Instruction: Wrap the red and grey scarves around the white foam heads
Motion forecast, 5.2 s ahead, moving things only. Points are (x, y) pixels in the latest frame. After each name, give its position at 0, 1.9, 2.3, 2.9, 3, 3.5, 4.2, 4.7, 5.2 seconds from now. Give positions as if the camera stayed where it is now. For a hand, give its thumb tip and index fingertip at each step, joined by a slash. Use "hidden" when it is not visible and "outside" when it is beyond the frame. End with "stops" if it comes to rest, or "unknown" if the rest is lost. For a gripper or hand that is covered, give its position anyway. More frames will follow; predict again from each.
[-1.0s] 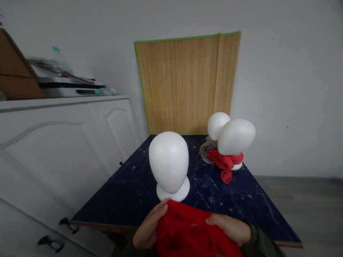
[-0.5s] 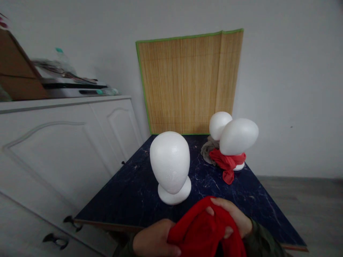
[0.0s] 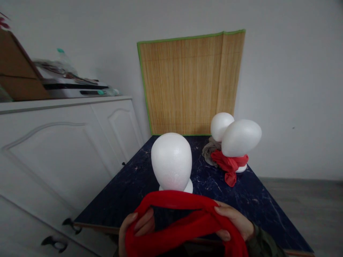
bright red scarf: (188, 223) (183, 210) (178, 212) (175, 207) (173, 206) (173, 209) (192, 212) (256, 222) (248, 220)
white foam head: (172, 164) (172, 164) (172, 164) (172, 164) (172, 164) (172, 164) (198, 167) (301, 192) (261, 177)
left hand: (141, 215)/(139, 226) (171, 209)/(171, 195) (172, 209)/(171, 197) (177, 207)/(177, 196) (176, 210)/(175, 199) (156, 206)/(158, 199) (187, 199)/(180, 182) (251, 227)/(244, 193) (227, 214)/(223, 191)
right hand: (215, 208)/(199, 206) (198, 192)/(196, 187) (187, 202)/(190, 191) (176, 238)/(183, 212) (173, 243)/(176, 218) (202, 194)/(198, 193) (206, 190)/(203, 182) unknown

